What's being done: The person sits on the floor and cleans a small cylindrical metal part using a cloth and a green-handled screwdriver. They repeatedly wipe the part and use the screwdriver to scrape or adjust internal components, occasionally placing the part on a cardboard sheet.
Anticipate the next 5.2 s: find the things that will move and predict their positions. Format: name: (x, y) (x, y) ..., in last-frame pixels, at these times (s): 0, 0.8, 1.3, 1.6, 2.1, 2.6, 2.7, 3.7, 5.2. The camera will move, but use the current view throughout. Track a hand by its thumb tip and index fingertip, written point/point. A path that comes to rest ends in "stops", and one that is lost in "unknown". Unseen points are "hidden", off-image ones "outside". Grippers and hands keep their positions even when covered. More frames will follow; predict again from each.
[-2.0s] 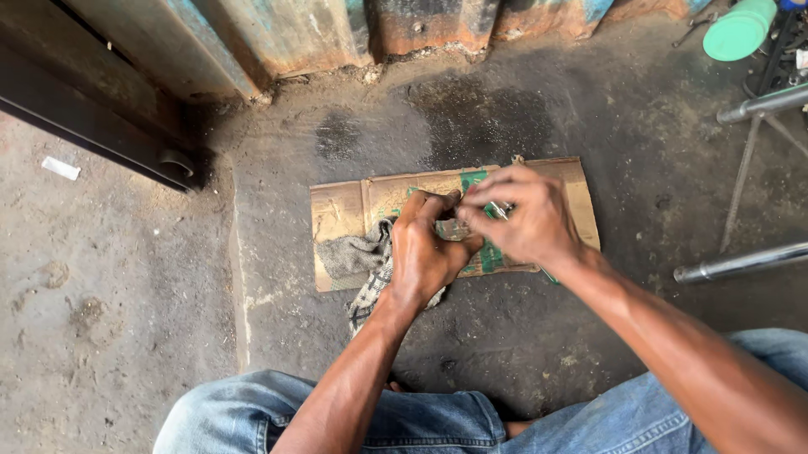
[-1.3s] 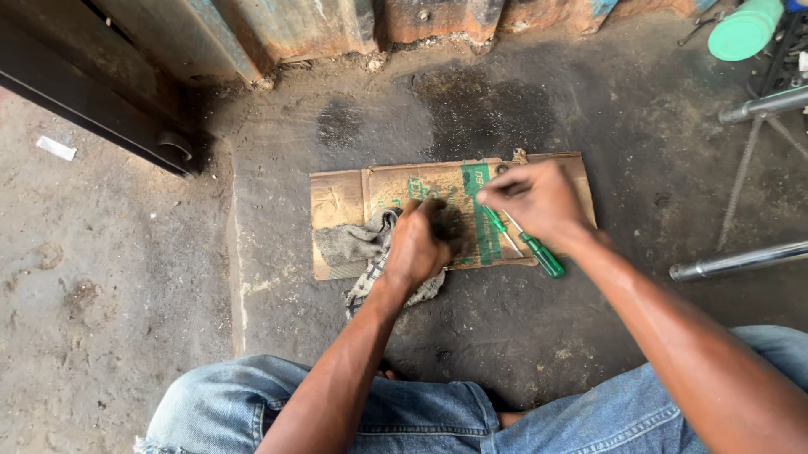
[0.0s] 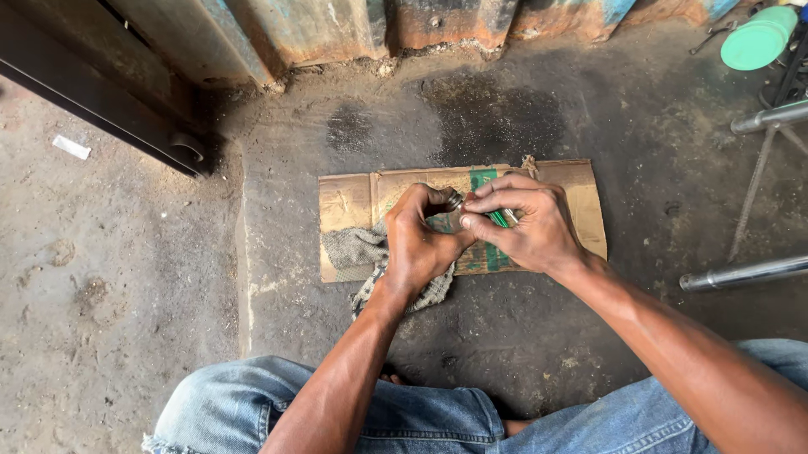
small cylindrical metal piston: (457, 203) (456, 200) (462, 204) (455, 198) (455, 202) (461, 207) (455, 201) (468, 206) (451, 224)
small piece of red sandpaper: (471, 201) (462, 216) (471, 200) (459, 212) (462, 214) (473, 201) (459, 216) hidden hidden
left hand: (479, 221)/(443, 206) (481, 218)/(450, 207) (474, 220)/(443, 208) (475, 211)/(446, 203) (481, 216)/(442, 204) (475, 223)/(445, 208) (471, 213)/(444, 204) (480, 223)/(451, 203) (455, 192)/(478, 201)
right hand: (466, 222)/(468, 205) (467, 232)/(471, 219) (471, 209)/(472, 191) (465, 230)/(467, 224) (465, 228)/(470, 220) (471, 211)/(470, 201) (466, 231)/(467, 219) (488, 190)/(490, 189) (462, 237)/(462, 229)

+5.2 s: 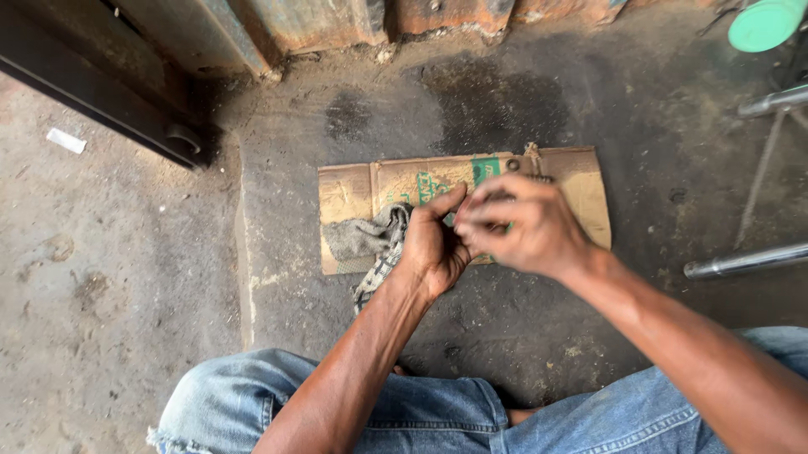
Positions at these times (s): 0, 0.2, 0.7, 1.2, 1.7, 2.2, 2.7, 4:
small cylindrical metal piston: (453, 217) (454, 217) (450, 219) (453, 219) (453, 215) (463, 199) (456, 220) (468, 204)
small piece of red sandpaper: hidden (469, 209) (463, 210) (470, 201) (471, 201) (482, 202) (474, 206) (480, 196)
right hand: (464, 230)/(464, 222) (470, 225)/(475, 213) (462, 231)/(464, 227) (463, 220)/(469, 215) (471, 209)/(475, 202) (471, 221)/(476, 186) (467, 218)/(476, 212) (478, 208)/(482, 189)

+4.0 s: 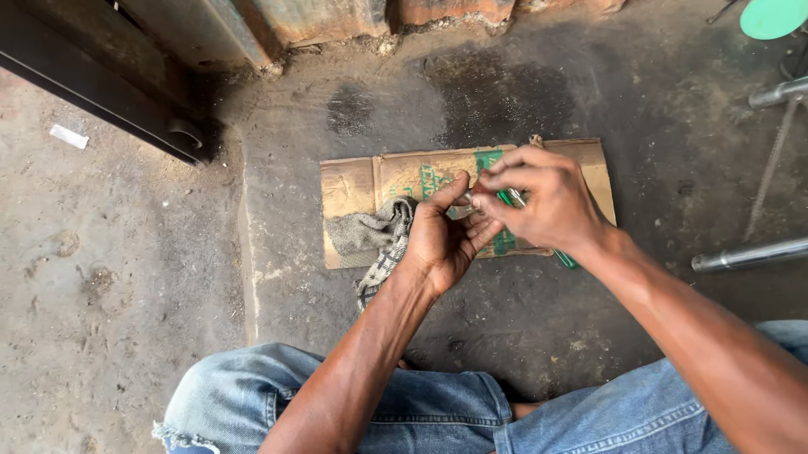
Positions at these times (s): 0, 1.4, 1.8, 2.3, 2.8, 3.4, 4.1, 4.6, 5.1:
small cylindrical metal piston: (468, 195) (458, 208) (452, 210) (456, 195) (464, 184) (467, 186) (469, 191) (478, 192) (468, 198)
small piece of red sandpaper: (481, 188) (475, 187) (464, 200) (468, 194) (477, 186) (485, 189) (487, 188) (494, 177) (512, 165)
left hand: (459, 176)/(477, 193) (448, 181)/(476, 189) (449, 176)/(476, 183) (442, 174)/(467, 189) (450, 168)/(481, 190) (446, 176)/(473, 183) (450, 183)/(467, 189) (456, 182)/(478, 187) (453, 167)/(477, 181)
right hand: (478, 200)/(482, 181) (468, 201)/(477, 190) (465, 213)/(471, 209) (468, 200)/(472, 192) (478, 183)/(476, 174) (483, 182)/(478, 172) (487, 175)/(483, 170) (492, 170)/(489, 164) (516, 143)/(509, 154)

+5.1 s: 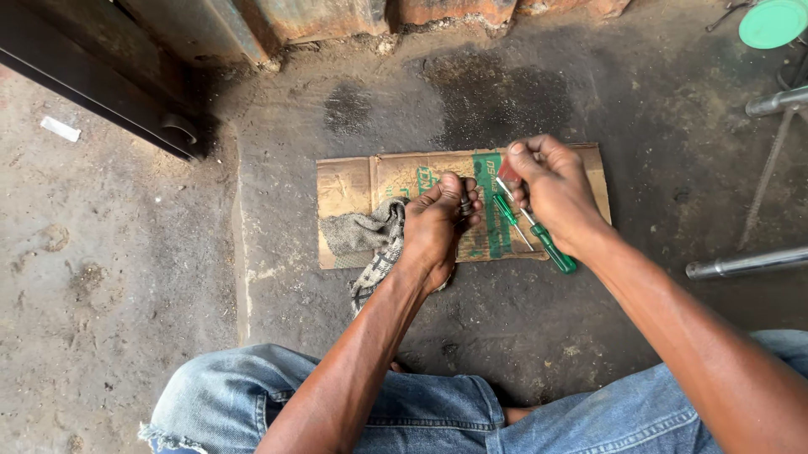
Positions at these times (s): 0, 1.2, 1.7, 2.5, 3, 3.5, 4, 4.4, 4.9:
small cylindrical metal piston: (465, 203) (456, 221) stops
small piece of red sandpaper: (509, 170) (470, 214) (462, 222) (459, 227) (464, 219) (464, 216) (461, 226) (483, 216) (467, 219)
left hand: (450, 172)/(474, 186) (444, 230)/(447, 216) (442, 238)/(448, 218) (439, 241)/(445, 219) (445, 242)/(448, 224) (443, 243)/(451, 221) (443, 242)/(446, 223) (451, 242)/(451, 221) (443, 241)/(446, 224)
right hand: (513, 149)/(507, 159) (467, 203)/(466, 204) (461, 209)/(461, 209) (459, 213)/(458, 209) (460, 208)/(463, 207) (465, 207)/(461, 200) (459, 212)/(461, 210) (482, 202)/(483, 199) (465, 206)/(471, 204)

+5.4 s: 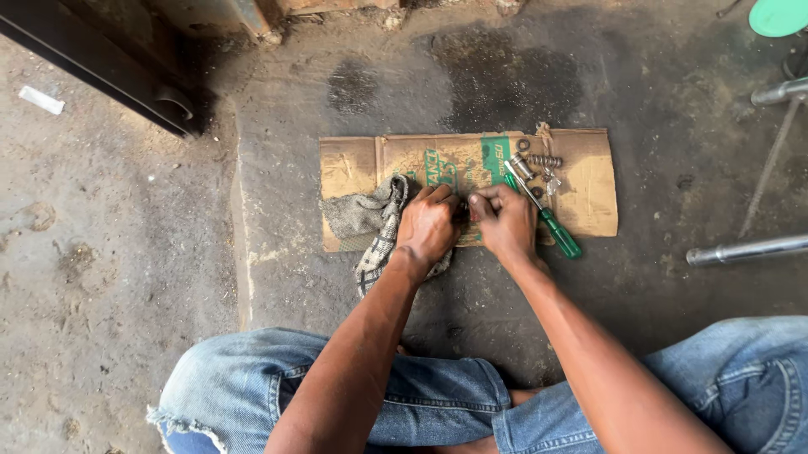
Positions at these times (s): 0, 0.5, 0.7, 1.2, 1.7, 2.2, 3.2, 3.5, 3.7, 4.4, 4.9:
small cylindrical metal piston: (462, 208) (462, 207) (459, 209) (465, 206) (467, 193) (500, 179) (505, 182) (509, 186) (508, 184) (501, 177) (515, 187)
small piece of red sandpaper: (475, 212) (474, 202) (469, 199) (492, 189) (525, 197) (516, 169) (510, 169) (508, 171) (510, 167) (510, 179) (517, 173)
left hand: (454, 219)/(457, 204) (453, 228)/(457, 209) (454, 225)/(454, 208) (459, 228)/(453, 204) (461, 199)/(463, 178) (499, 189)/(501, 161) (491, 173)/(493, 167) (494, 178)/(492, 175) (490, 175)/(491, 170) (500, 174)/(495, 172) (503, 180)/(498, 172)
right hand: (474, 197)/(479, 197) (470, 191)/(477, 189) (466, 189)/(475, 185) (491, 181)/(496, 176) (517, 185)/(513, 173) (519, 153)/(509, 153) (508, 146)/(506, 159) (504, 148)/(508, 162) (507, 145)/(508, 160) (507, 158)/(508, 161) (512, 152)/(514, 160)

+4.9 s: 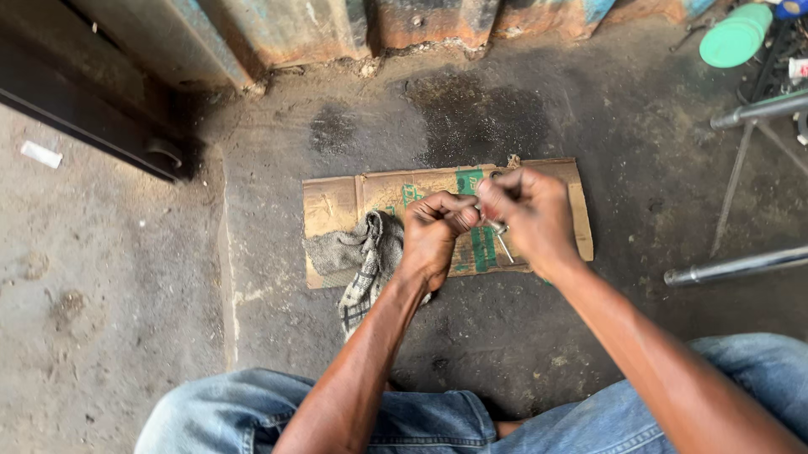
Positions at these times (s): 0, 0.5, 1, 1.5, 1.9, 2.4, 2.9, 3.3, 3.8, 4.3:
small cylindrical metal piston: (489, 219) (489, 222) (479, 209) (475, 219) (476, 219) (476, 220) (474, 219) (475, 216) (473, 213) (484, 211)
small piece of red sandpaper: (489, 207) (488, 204) (502, 184) (472, 206) (476, 195) (472, 207) (476, 205) (480, 204) (482, 200) (484, 194)
left hand: (477, 213)/(471, 205) (476, 214)/(471, 209) (458, 197)/(466, 189) (460, 201)/(466, 195) (462, 203)/(466, 200) (465, 199)/(467, 198) (461, 203)/(461, 196) (461, 200)/(464, 198) (458, 198)/(459, 197) (464, 204)/(462, 197)
right hand: (482, 187)/(485, 195) (479, 185)/(484, 192) (505, 169)/(499, 157) (472, 196)/(468, 186) (478, 192)/(475, 184) (472, 199)/(467, 194) (465, 201)/(462, 186) (480, 189)/(473, 182) (481, 182)/(476, 175) (485, 177)/(482, 183)

